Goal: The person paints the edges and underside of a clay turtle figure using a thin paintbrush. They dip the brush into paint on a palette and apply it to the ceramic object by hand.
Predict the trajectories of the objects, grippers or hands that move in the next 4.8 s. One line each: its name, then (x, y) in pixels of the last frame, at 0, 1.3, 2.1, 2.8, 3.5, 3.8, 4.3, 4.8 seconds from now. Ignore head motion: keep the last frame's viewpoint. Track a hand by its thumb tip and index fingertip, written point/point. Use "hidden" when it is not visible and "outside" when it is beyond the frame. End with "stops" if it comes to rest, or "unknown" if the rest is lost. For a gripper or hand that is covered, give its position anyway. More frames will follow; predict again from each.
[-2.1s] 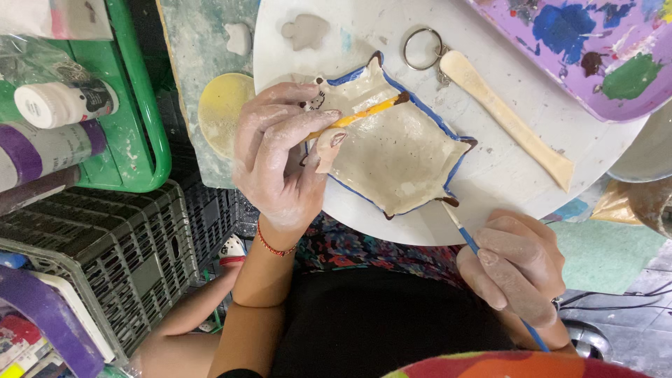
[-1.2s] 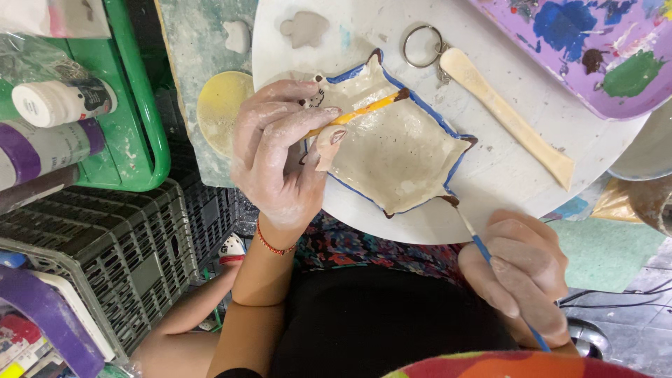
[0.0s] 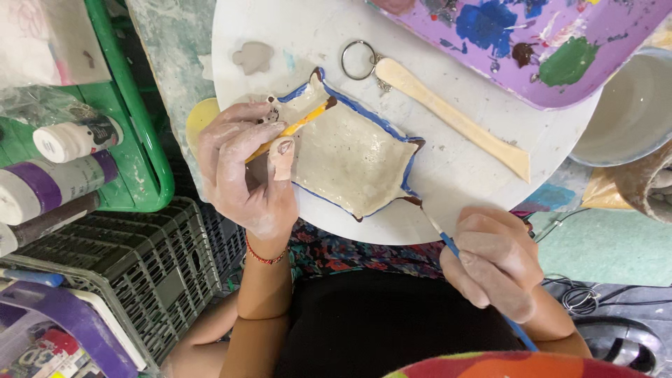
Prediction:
blue-handled thin paintbrush: (478, 275) (529, 275) (528, 277) (530, 251) (528, 248) stops
right hand: (447, 232)/(483, 255) (485, 236)/(479, 225) (479, 253)/(477, 217) (486, 234)/(475, 212) (481, 235)/(484, 201) (475, 228)/(474, 204) (476, 233)/(487, 199) (480, 235)/(486, 203)

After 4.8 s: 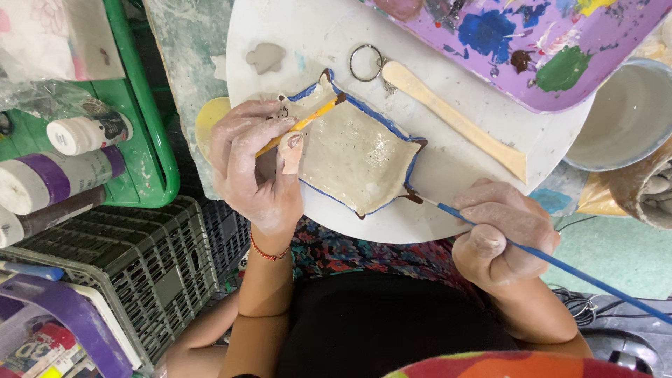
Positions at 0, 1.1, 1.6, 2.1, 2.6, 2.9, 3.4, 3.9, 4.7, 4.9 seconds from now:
blue-handled thin paintbrush: (526, 249) (525, 254) (522, 258) (522, 253) (536, 244) (522, 255) (503, 255) (502, 245) stops
short yellow paintbrush: (300, 125) (302, 126) (301, 126) (301, 126) (317, 141) (326, 160) stops
left hand: (301, 130)/(284, 122) (305, 132)/(286, 121) (304, 133)/(283, 120) (303, 132)/(284, 121) (321, 145)/(299, 135) (336, 161)/(317, 154) (341, 161)/(319, 154) (338, 159)/(320, 154) (344, 166)/(323, 155) (345, 166)/(322, 154)
right hand: (485, 233)/(490, 203) (483, 240)/(495, 211) (479, 238)/(486, 209) (477, 232)/(486, 217) (498, 243)/(509, 203) (480, 235)/(498, 202) (462, 228)/(473, 204) (465, 218)/(471, 190) (461, 219)/(471, 197) (456, 211)/(461, 196)

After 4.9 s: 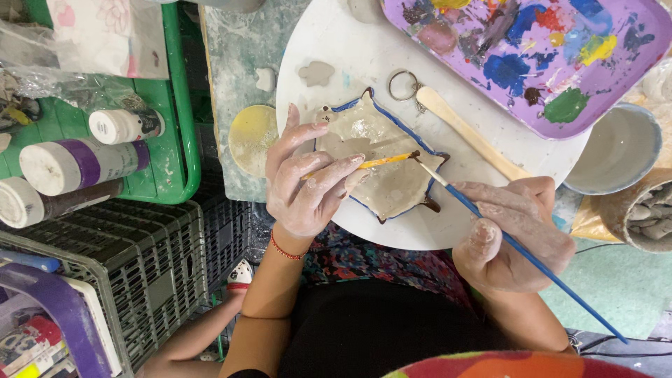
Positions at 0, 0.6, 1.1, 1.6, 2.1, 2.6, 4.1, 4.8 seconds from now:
blue-handled thin paintbrush: (516, 245) (574, 267) (670, 212) outside (577, 274) (534, 254) (537, 251) (500, 276)
right hand: (478, 214)/(477, 205) (562, 243)/(545, 215) (613, 202)/(625, 204) (627, 199)/(642, 201) (558, 259)/(575, 240) (500, 234)/(506, 207) (509, 236)/(519, 221) (477, 251)/(479, 240)

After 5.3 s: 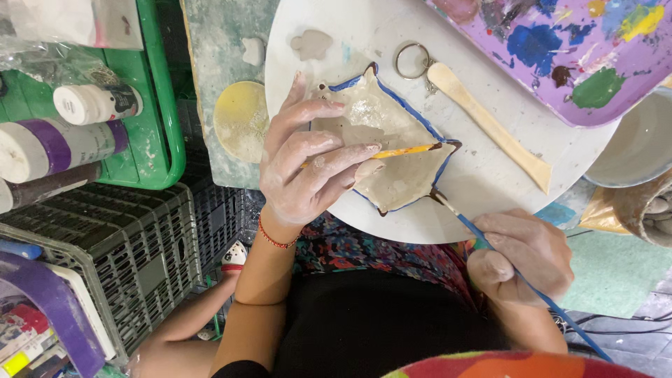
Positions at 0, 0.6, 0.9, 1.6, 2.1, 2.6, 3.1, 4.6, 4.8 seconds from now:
blue-handled thin paintbrush: (514, 271) (535, 271) (545, 266) (527, 282) (543, 255) (547, 249) (539, 260) (552, 245) (546, 248)
right hand: (497, 241)/(497, 234) (507, 254)/(531, 230) (506, 239)/(504, 218) (497, 258)/(519, 240) (515, 249)/(530, 225) (513, 233)/(539, 211) (499, 240)/(569, 230) (511, 229)/(536, 215) (506, 235)/(550, 217)

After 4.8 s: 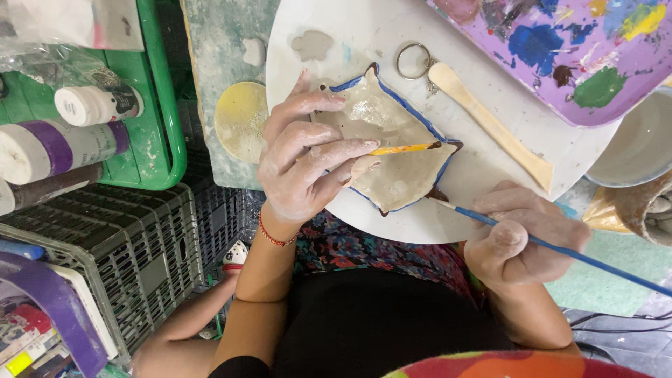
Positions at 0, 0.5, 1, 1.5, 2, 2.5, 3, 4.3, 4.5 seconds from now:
blue-handled thin paintbrush: (546, 245) (559, 236) (543, 246) (554, 245) (554, 245) (543, 243) (552, 252) (542, 234) (543, 234)
right hand: (506, 232)/(550, 214) (525, 220)/(549, 206) (503, 229)/(547, 210) (528, 222)/(548, 213) (529, 218)/(557, 209) (515, 223)/(544, 212) (531, 225)/(551, 215) (500, 232)/(522, 203) (499, 230)/(522, 203)

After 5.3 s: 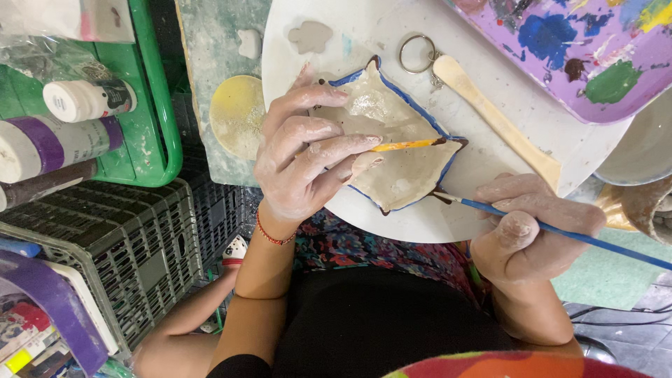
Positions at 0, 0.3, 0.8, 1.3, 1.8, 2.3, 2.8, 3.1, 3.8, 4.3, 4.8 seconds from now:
blue-handled thin paintbrush: (556, 231) (557, 232) (558, 225) (552, 225) (555, 224) (558, 221) (560, 216) (565, 215) (569, 230) (574, 225) (579, 288)
short yellow paintbrush: (378, 148) (377, 147) (375, 147) (376, 146) (377, 146) (375, 146) (375, 146) (376, 147) (376, 147) (374, 147) (371, 161)
left hand: (382, 163)/(377, 139) (384, 165)/(376, 136) (382, 167)/(375, 138) (379, 165)/(375, 136) (378, 164)/(373, 136) (381, 163)/(372, 136) (384, 163)/(373, 138) (380, 163)/(373, 138) (380, 162)/(374, 137) (374, 159)/(371, 136) (379, 171)/(365, 147)
right hand: (511, 226)/(535, 199) (516, 227)/(538, 198) (524, 226)/(539, 196) (507, 227)/(524, 198) (512, 220)/(527, 194) (517, 220)/(531, 190) (526, 210)/(537, 191) (530, 206)/(539, 190) (539, 213)/(553, 195) (542, 221)/(551, 205) (603, 310)/(580, 258)

